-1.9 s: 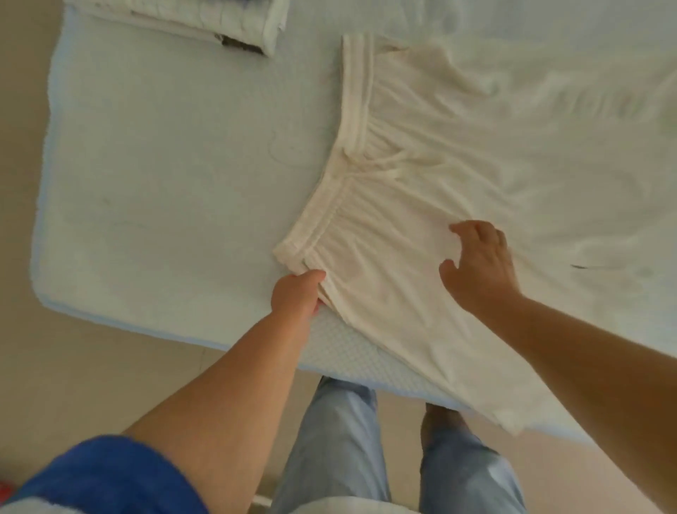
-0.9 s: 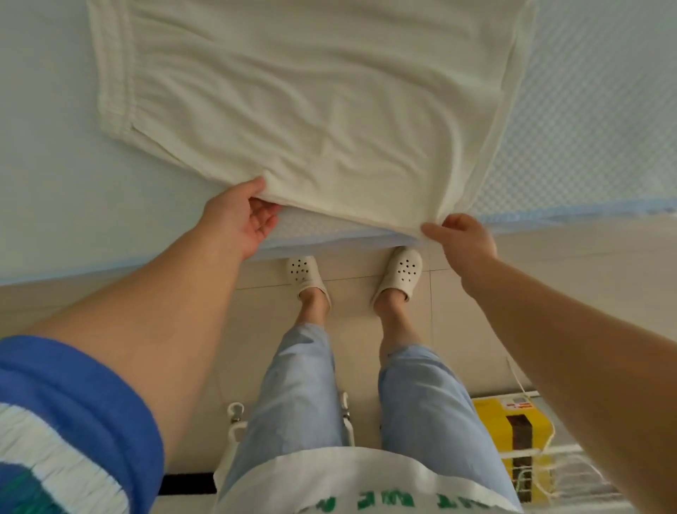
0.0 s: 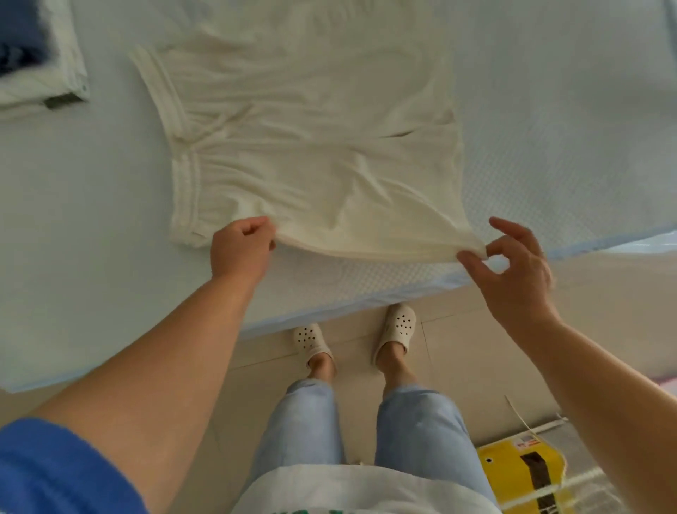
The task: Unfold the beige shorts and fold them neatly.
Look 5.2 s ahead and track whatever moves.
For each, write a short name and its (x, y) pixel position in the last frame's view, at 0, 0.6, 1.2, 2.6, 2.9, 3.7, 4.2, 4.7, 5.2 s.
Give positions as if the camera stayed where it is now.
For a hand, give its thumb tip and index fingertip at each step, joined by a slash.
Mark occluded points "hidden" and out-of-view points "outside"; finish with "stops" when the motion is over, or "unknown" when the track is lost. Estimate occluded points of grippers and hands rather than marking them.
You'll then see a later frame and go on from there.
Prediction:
beige shorts: (323, 138) (340, 73) (325, 71) (318, 67) (312, 87) (313, 82) (310, 74) (364, 89) (360, 37)
left hand: (269, 225)/(273, 220) (262, 82)/(254, 93) (258, 31)/(256, 39) (251, 6)/(245, 23) (258, 29)/(246, 47) (250, 35)/(245, 43) (281, 16)/(269, 27) outside outside
right hand: (457, 256)/(474, 264) (446, 64)/(452, 59) outside outside outside outside outside (413, 12)/(408, 9) outside

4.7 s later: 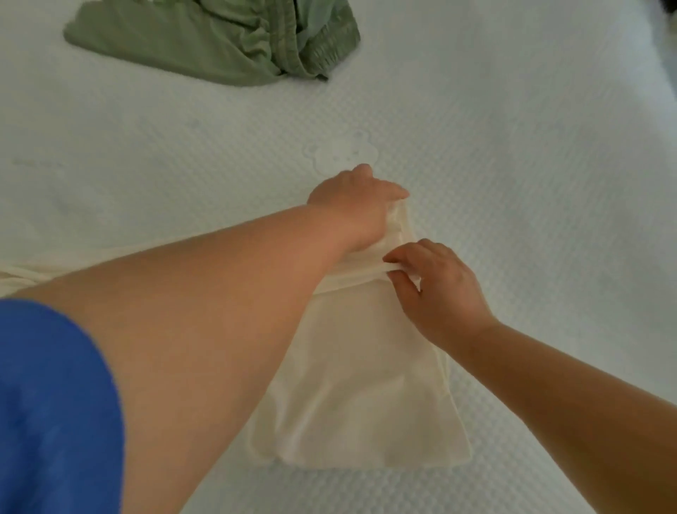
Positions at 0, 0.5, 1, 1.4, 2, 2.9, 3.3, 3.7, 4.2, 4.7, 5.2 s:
beige shorts: (307, 366) (282, 349) (233, 363) (192, 399) (158, 426) (213, 374) (228, 344) (222, 336) (252, 336) (252, 341) (260, 338)
left hand: (379, 202)/(411, 179) (398, 162)/(407, 167) (408, 133)/(445, 92) (402, 174)/(403, 88) (253, 237)/(230, 234) (58, 302)/(98, 288) (101, 275)/(118, 258) (60, 221)/(63, 211) (159, 294)/(167, 285) (157, 329)/(146, 329) (165, 300)/(168, 293)
right hand: (392, 267)/(386, 258) (409, 234)/(396, 220) (386, 150)/(407, 136) (340, 179)/(361, 185) (373, 203)/(402, 221) (498, 205)/(527, 170) (456, 194)/(472, 166) (469, 190)/(491, 165) (446, 196)/(464, 174) (452, 203)/(472, 178) (459, 211)/(474, 191)

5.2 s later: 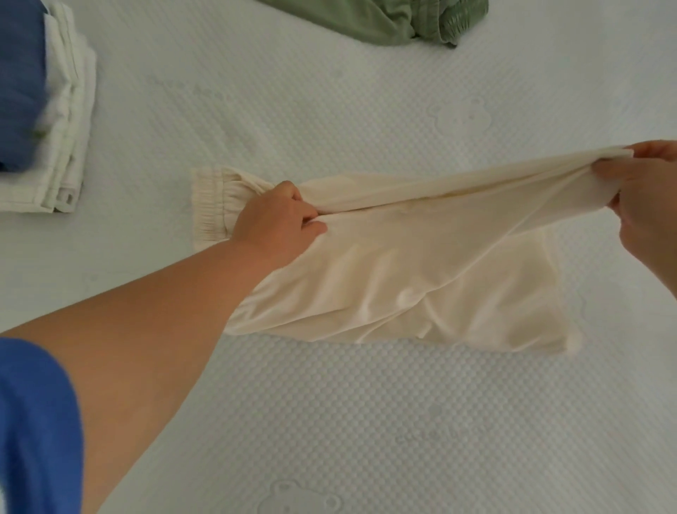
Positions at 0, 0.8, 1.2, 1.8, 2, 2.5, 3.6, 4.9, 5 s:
beige shorts: (397, 254) outside hidden (383, 456) (403, 415) (412, 381) (358, 445) (374, 375) (380, 377)
left hand: (326, 215)/(319, 213) (162, 205)/(150, 116) unknown

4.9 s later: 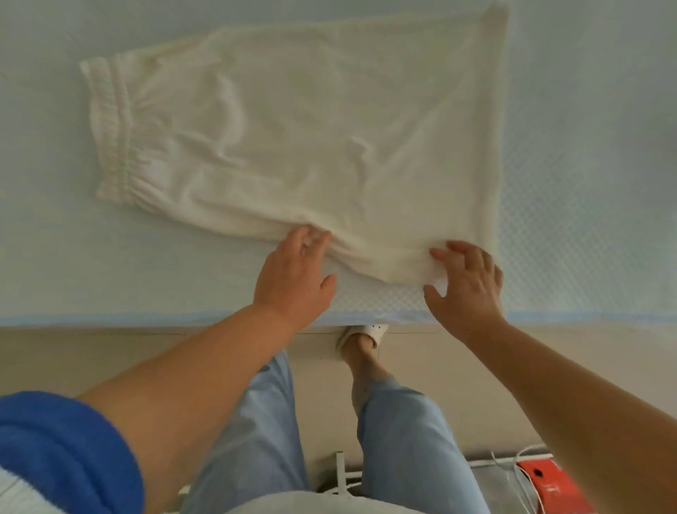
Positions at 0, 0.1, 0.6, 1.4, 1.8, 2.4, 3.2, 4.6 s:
beige shorts: (312, 143) (316, 141) (331, 152) (336, 157) (339, 165) (334, 164) (335, 168) (328, 163)
left hand: (330, 269)/(325, 226) (361, 280)/(342, 229) (389, 270)/(363, 228) (382, 264)/(382, 249) (377, 287)/(379, 281) (373, 302)/(377, 297) (379, 275)/(369, 287) (343, 310)/(359, 300)
right hand: (425, 285)/(433, 249) (448, 285)/(458, 248) (478, 249)/(483, 251) (491, 239)/(496, 245) (488, 249)/(498, 245) (483, 261)/(496, 253) (494, 254)/(491, 258) (485, 258)/(484, 263)

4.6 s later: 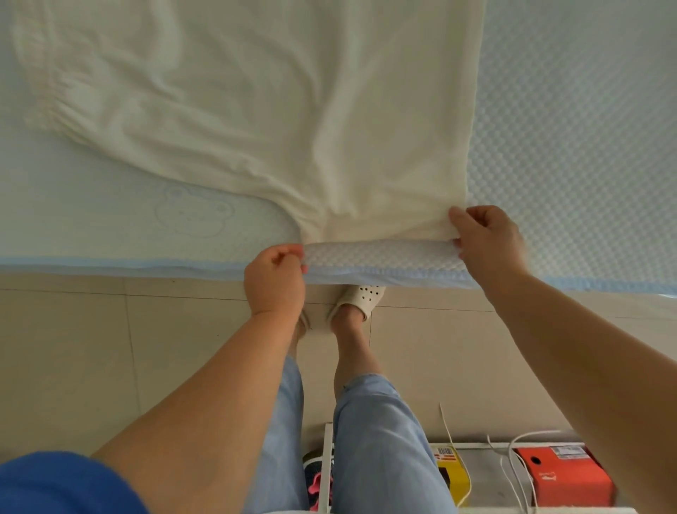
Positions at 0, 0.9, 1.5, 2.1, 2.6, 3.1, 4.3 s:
beige shorts: (264, 85) (269, 77) (263, 60) (248, 53) (248, 42) (257, 49) (207, 37)
left hand: (290, 260)/(305, 248) (332, 247)/(332, 212) (320, 130)/(316, 148) (307, 64)/(296, 107) (346, 142)/(360, 99) (370, 142)/(368, 81) outside/(307, 11)
right hand: (453, 204)/(455, 212) (432, 260)/(426, 224) (456, 130)/(449, 128) (481, 44)/(483, 67) (388, 136)/(396, 93) (417, 126)/(441, 75) (270, 9)/outside

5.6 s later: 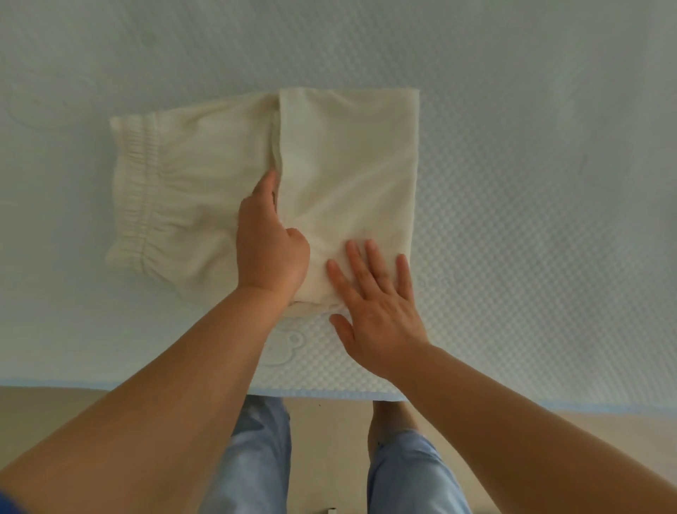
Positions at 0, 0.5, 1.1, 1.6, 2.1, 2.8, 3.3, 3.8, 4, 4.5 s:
beige shorts: (280, 196) (273, 198) (273, 198) (273, 198) (272, 207) (264, 206) (335, 195) (341, 198) (339, 202) (206, 158)
left hand: (281, 226)/(266, 164) (386, 213)/(385, 151) (398, 195)/(398, 135) (326, 271)/(325, 216) (182, 240)/(108, 198) (208, 208)/(179, 175) (356, 230)/(359, 207) (350, 227)/(345, 183) (354, 233)/(345, 180) (218, 149)/(249, 197)
right hand: (328, 309)/(331, 253) (354, 332)/(344, 280) (357, 337)/(349, 285) (353, 311)/(364, 261) (343, 272)/(364, 218) (275, 290)/(272, 239) (376, 260)/(378, 247) (349, 234)/(374, 221) (361, 233)/(415, 212) (186, 239)/(193, 156)

